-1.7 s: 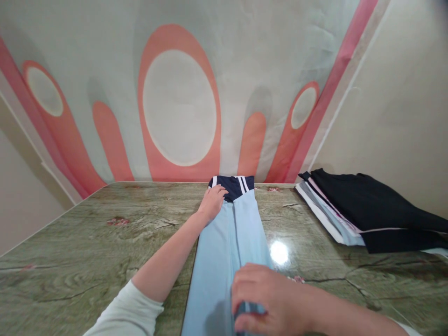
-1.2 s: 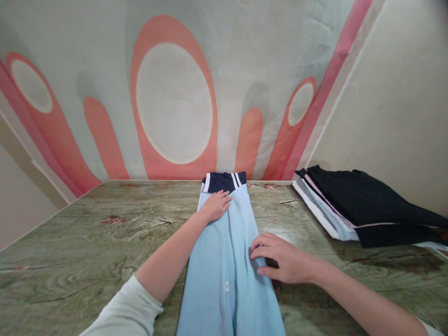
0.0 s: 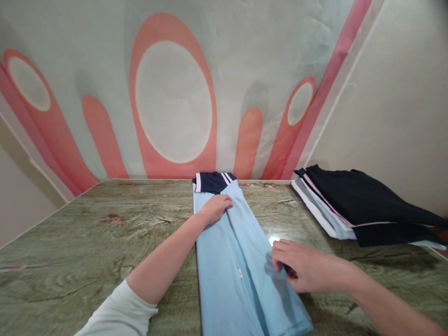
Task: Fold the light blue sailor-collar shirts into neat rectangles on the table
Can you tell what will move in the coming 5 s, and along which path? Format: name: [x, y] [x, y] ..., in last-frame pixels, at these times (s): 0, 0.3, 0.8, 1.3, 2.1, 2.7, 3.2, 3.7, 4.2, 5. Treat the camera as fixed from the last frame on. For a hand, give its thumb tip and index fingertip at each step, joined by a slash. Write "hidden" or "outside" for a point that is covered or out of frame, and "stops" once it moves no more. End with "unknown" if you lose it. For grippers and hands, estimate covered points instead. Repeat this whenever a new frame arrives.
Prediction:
left hand: [226, 209]/[234, 209] [228, 219]/[238, 221] unknown
right hand: [296, 279]/[283, 275] [305, 310]/[291, 298] [308, 321]/[295, 314] [315, 323]/[305, 325] [242, 199]/[244, 192] [243, 185]/[244, 189] [238, 186]/[241, 183] [234, 189]/[235, 182] [241, 206]/[241, 196] [233, 244]/[232, 220]

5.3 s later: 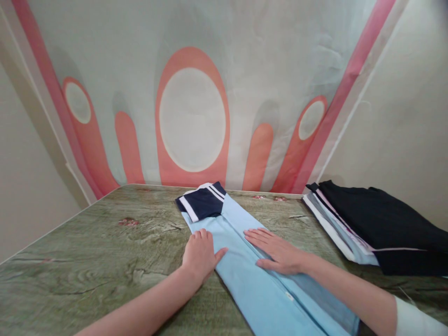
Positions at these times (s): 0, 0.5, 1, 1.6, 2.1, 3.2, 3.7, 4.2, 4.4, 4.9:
light blue shirt with navy sailor collar: [246, 256] [251, 255] [250, 257] [240, 247] [239, 246] [242, 246] stops
left hand: [226, 247]/[210, 241] [200, 195]/[198, 197] [201, 192]/[198, 188] [189, 188]/[189, 186] [189, 190]/[188, 186] [191, 189]/[189, 181] [191, 190]/[188, 183] [194, 190]/[193, 182] [213, 202]/[216, 196] [213, 219]/[218, 217]
right hand: [259, 265]/[246, 238] [283, 249]/[276, 244] [319, 244]/[321, 247] [324, 241]/[322, 242] [326, 240]/[318, 233] [320, 236]/[317, 233] [316, 235]/[315, 233] [316, 242]/[316, 233] [303, 242]/[299, 238] [285, 238]/[282, 243]

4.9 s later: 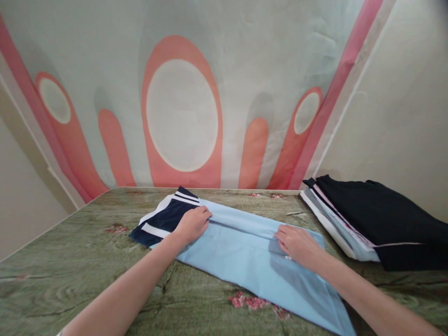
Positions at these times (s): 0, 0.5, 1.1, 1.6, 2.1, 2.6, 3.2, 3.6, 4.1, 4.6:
left hand: [207, 222]/[213, 219] [207, 222]/[213, 220] [214, 220]/[217, 215] [206, 215]/[205, 208] [192, 201]/[186, 195] [190, 201]/[184, 194] [161, 213]/[158, 205] [156, 214]/[156, 212] [159, 215]/[164, 203] [153, 226]/[159, 220]
right hand: [283, 239]/[280, 243] [280, 244]/[277, 251] [269, 250]/[259, 240] [271, 249]/[263, 230] stops

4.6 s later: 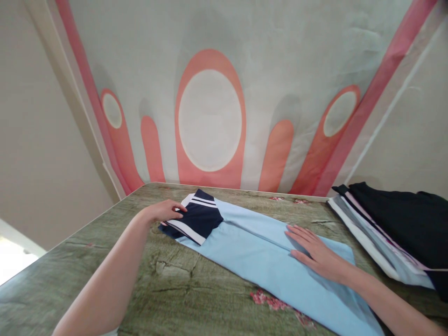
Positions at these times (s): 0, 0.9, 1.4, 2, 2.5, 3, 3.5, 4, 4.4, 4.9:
light blue shirt with navy sailor collar: [258, 250] [257, 250] [257, 250] [257, 247] [256, 246] [255, 245] [245, 240] stops
left hand: [182, 216]/[186, 212] [205, 238]/[206, 232] [216, 239]/[213, 234] [213, 204]/[213, 196] [229, 220]/[225, 207] [227, 219]/[228, 209] [215, 213]/[217, 204] [215, 214]/[217, 204] [212, 210]/[212, 201] [211, 209]/[211, 201]

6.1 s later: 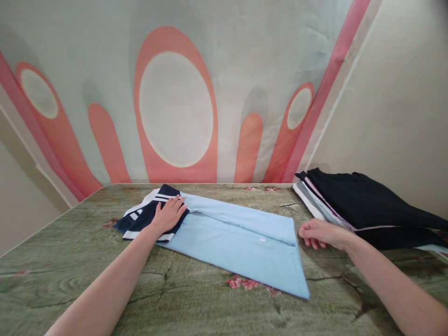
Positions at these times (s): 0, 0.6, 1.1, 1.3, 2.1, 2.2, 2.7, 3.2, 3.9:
light blue shirt with navy sailor collar: [221, 231] [221, 232] [221, 232] [222, 233] [223, 236] [230, 240] [231, 241] [233, 244] [237, 249]
right hand: [300, 237]/[304, 241] [291, 227]/[300, 235] [286, 236]/[302, 245] [291, 239]/[308, 245] [294, 227]/[292, 228] [300, 230]/[299, 231] [287, 228]/[295, 234] [308, 250]/[314, 250] [233, 228]/[229, 211]

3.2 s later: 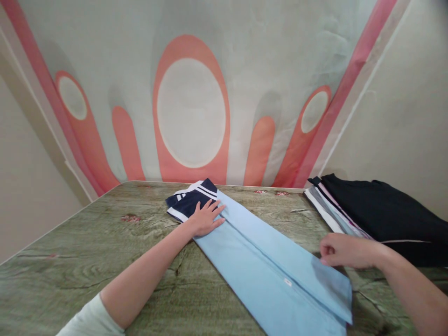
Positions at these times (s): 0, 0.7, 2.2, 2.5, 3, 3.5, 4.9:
light blue shirt with navy sailor collar: [242, 245] [245, 251] [252, 253] [251, 253] [251, 250] [246, 247] [246, 245]
left hand: [224, 220]/[226, 207] [214, 204]/[214, 199] [201, 201]/[200, 192] [207, 199]/[208, 190] [205, 199]/[204, 192] [207, 199]/[202, 188] [204, 200]/[208, 196]
right hand: [321, 259]/[328, 259] [242, 229]/[238, 213] unknown

